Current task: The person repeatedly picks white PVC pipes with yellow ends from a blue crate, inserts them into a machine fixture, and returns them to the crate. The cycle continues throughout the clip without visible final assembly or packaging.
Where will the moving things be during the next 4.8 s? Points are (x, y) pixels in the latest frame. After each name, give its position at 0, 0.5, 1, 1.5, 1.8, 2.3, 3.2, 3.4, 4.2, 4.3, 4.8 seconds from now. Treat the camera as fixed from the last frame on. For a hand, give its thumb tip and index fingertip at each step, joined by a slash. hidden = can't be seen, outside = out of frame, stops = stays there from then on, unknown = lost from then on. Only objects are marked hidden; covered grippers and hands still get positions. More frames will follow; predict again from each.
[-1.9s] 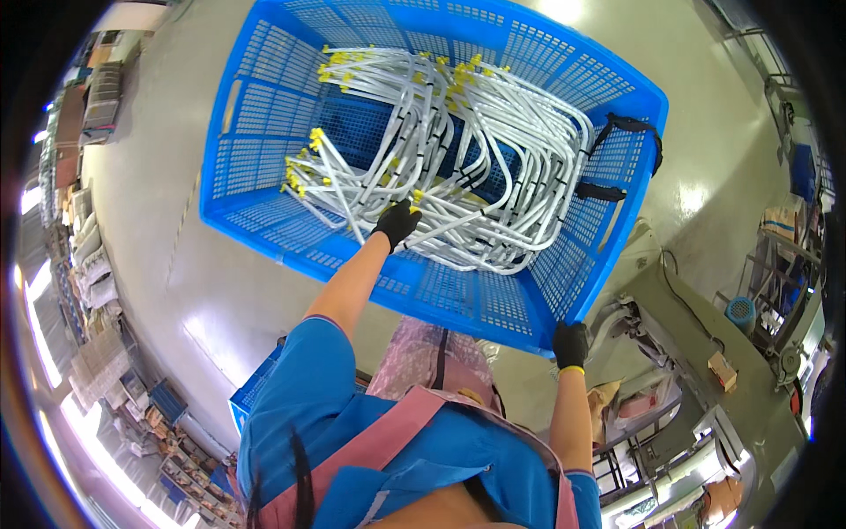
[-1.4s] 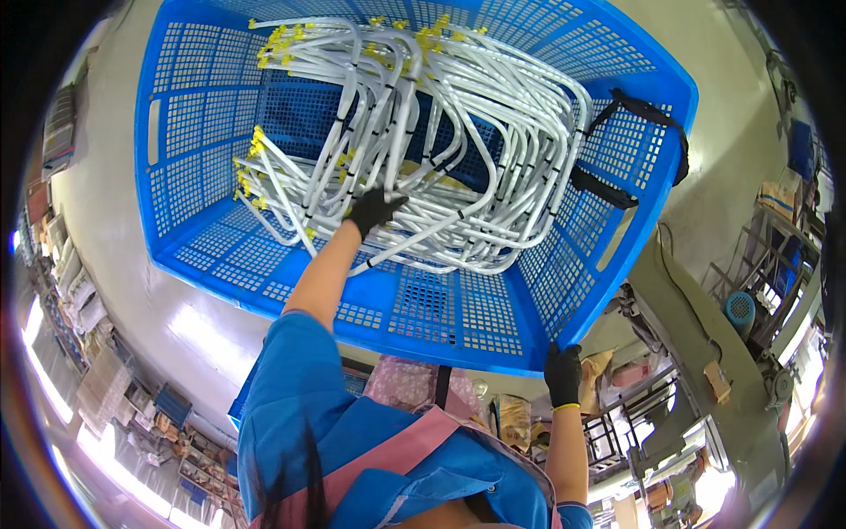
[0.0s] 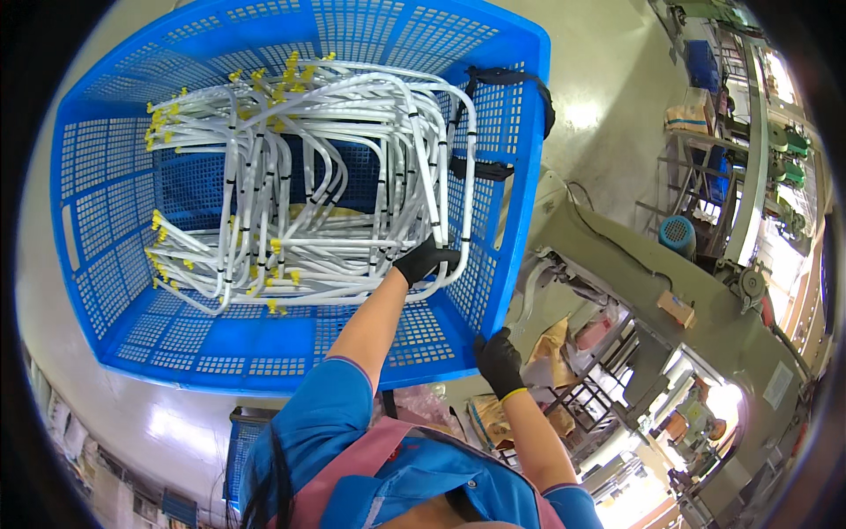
bunch of white U-shaped pipes with yellow ends: (430, 179) (316, 183) outside outside outside (489, 528) (561, 485) (580, 479) (585, 465) (584, 464) (577, 465)
left hand: (456, 254)/(457, 245) (400, 312)/(400, 264) outside outside outside outside/(459, 517) (518, 510)/(521, 490) (535, 504)/(543, 487) (542, 488)/(539, 470) stops
right hand: (477, 338)/(506, 331) (461, 306)/(477, 300) (486, 303)/(483, 306) (677, 503)/(642, 520) (684, 495)/(647, 527) outside (625, 450)/(636, 436) (643, 446)/(650, 431) (653, 432)/(656, 421) (652, 432)/(656, 419) (654, 414)/(654, 411)

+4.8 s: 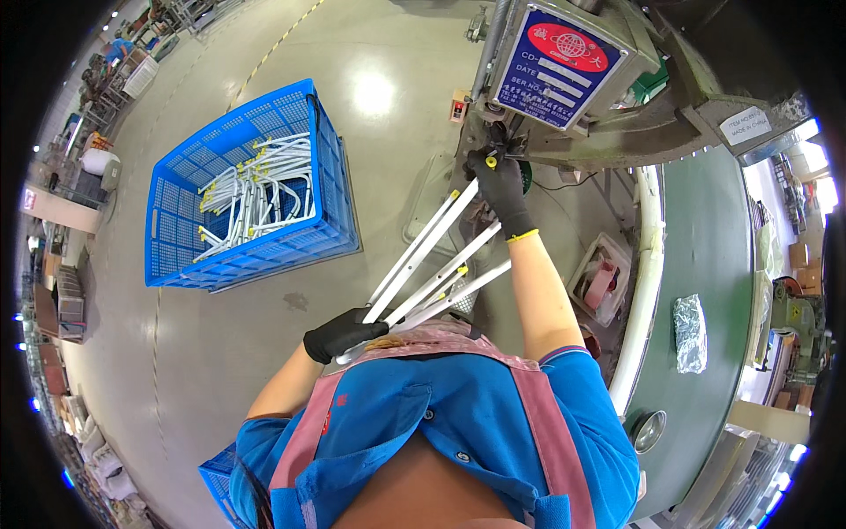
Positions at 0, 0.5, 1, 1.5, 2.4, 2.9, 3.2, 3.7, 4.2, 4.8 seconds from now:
bunch of white U-shaped pipes with yellow ends: (423, 275) (418, 273) (425, 282) (425, 275) (413, 272) (411, 269) (408, 266) (402, 261) stops
left hand: (386, 328)/(393, 318) (375, 328)/(389, 325) (373, 326)/(389, 327) (371, 318)/(385, 321) (364, 330)/(387, 307) (366, 322)/(381, 306) (360, 314)/(377, 304) (356, 312)/(372, 306) (347, 317)/(363, 310) (353, 314)/(364, 307)
right hand: (470, 159)/(472, 159) (473, 161)/(475, 164) (481, 160)/(480, 165) (481, 158)/(479, 163) (497, 185)/(500, 181) (505, 191)/(505, 181) (508, 185)/(509, 176) (495, 166)/(502, 163) (487, 155)/(498, 126) (479, 151)/(485, 149)

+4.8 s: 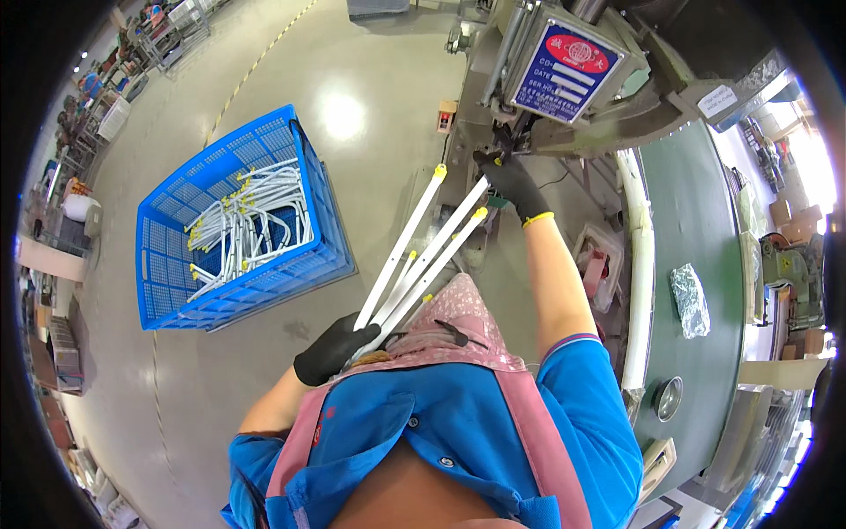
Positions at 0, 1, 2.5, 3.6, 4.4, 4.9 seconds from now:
bunch of white U-shaped pipes with yellow ends: (416, 270) (418, 275) (407, 272) (403, 265) (398, 240) (471, 253)
left hand: (380, 325)/(386, 319) (390, 344)/(394, 333) (373, 326)/(380, 323) (384, 328)/(387, 317) (462, 222)/(496, 161) (335, 303)/(379, 257)
right hand: (475, 156)/(480, 154) (481, 184)/(479, 187) (486, 170)/(485, 164) (516, 243)/(504, 251) (537, 262)/(468, 271) (595, 205)/(565, 186)

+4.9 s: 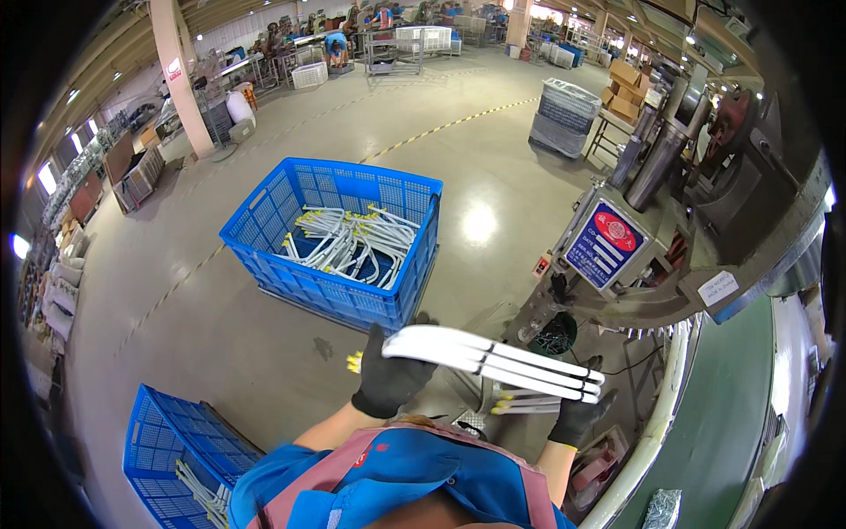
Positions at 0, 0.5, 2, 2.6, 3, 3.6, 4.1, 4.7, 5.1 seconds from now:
bunch of white U-shaped pipes with yellow ends: (489, 364) (491, 375) (453, 357) (446, 353) (449, 358) (460, 356) (456, 355) stops
left hand: (374, 321)/(424, 315) (464, 376)/(477, 373) (403, 374)/(409, 373) (390, 366)/(398, 365) (395, 371)/(406, 372) (398, 372)/(409, 374) (396, 369)/(407, 371) (394, 364)/(403, 367) (387, 367)/(396, 369)
right hand: (616, 390)/(599, 363) (435, 382)/(421, 383) (544, 306)/(555, 287) (542, 300)/(555, 287) (534, 312)/(535, 320) (544, 339)/(548, 332) (553, 328)/(553, 330) (550, 308)/(568, 293) (546, 313)/(549, 311)

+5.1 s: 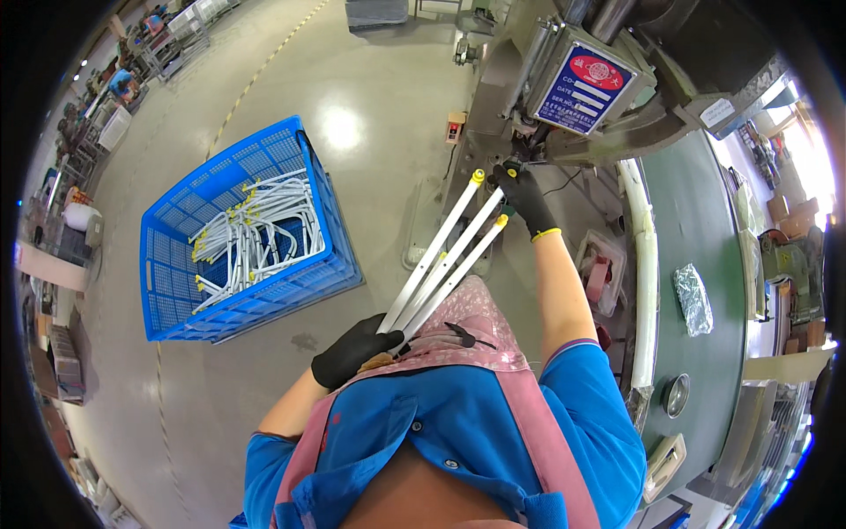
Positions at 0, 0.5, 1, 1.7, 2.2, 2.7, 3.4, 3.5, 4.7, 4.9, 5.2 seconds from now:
bunch of white U-shaped pipes with yellow ends: (438, 271) (435, 273) (437, 271) (426, 269) (423, 271) (427, 267) (370, 300) (364, 336) outside outside outside
left hand: (402, 334)/(406, 326) (400, 344)/(406, 334) (399, 344)/(404, 328) (400, 339)/(405, 327) (398, 349)/(399, 327) (401, 345)/(401, 322) (421, 348)/(407, 328) (416, 344)/(398, 325) outside outside outside
right hand: (495, 174)/(493, 170) (497, 207)/(494, 205) (511, 206)/(511, 204) (500, 175)/(501, 170) (495, 187)/(492, 190) (507, 216)/(500, 215) (469, 286)/(466, 291) (468, 299)/(465, 306) outside outside outside

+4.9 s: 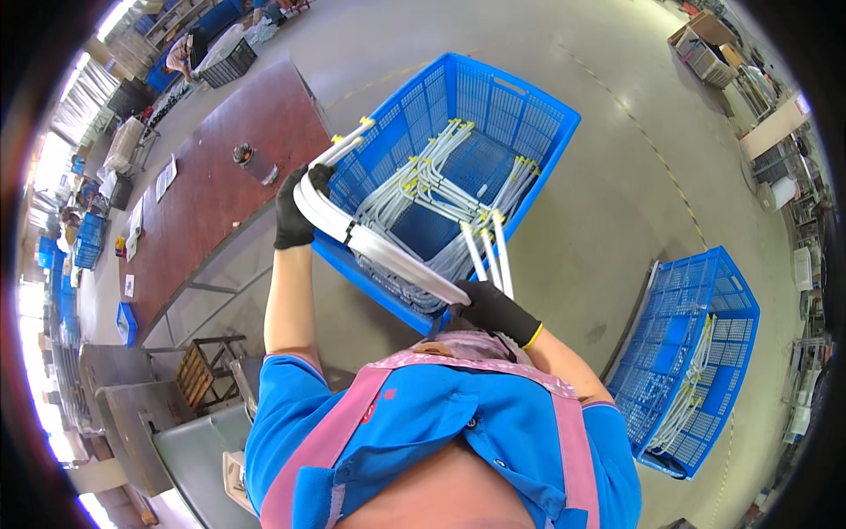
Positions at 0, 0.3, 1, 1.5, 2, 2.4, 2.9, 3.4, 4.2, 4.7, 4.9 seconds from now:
bunch of white U-shaped pipes with yellow ends: (390, 245) (455, 159) hidden hidden hidden hidden hidden hidden hidden hidden hidden
bunch of white U-shaped pipes with yellow ends: hidden hidden hidden hidden (677, 350) (677, 350) (673, 357) (723, 369) (741, 441) (712, 480) (704, 489)
left hand: (296, 167)/(326, 163) (360, 133)/(369, 140) (489, 300)/(489, 300) (603, 369)/(609, 363) (670, 362)/(668, 358) (665, 343)/(664, 331) (653, 346)/(661, 335) (713, 356)/(709, 354) (735, 425)/(727, 431) (699, 475)/(698, 469) (692, 471)/(690, 470)
right hand: (455, 312)/(450, 296) (490, 221)/(499, 199) (539, 407)/(538, 408) (598, 451)/(595, 452) (614, 430)/(624, 437) (611, 426)/(611, 445) (608, 428)/(610, 447) (608, 426)/(607, 443) (701, 456)/(701, 444) (717, 485)/(722, 471) (711, 528)/(726, 509)

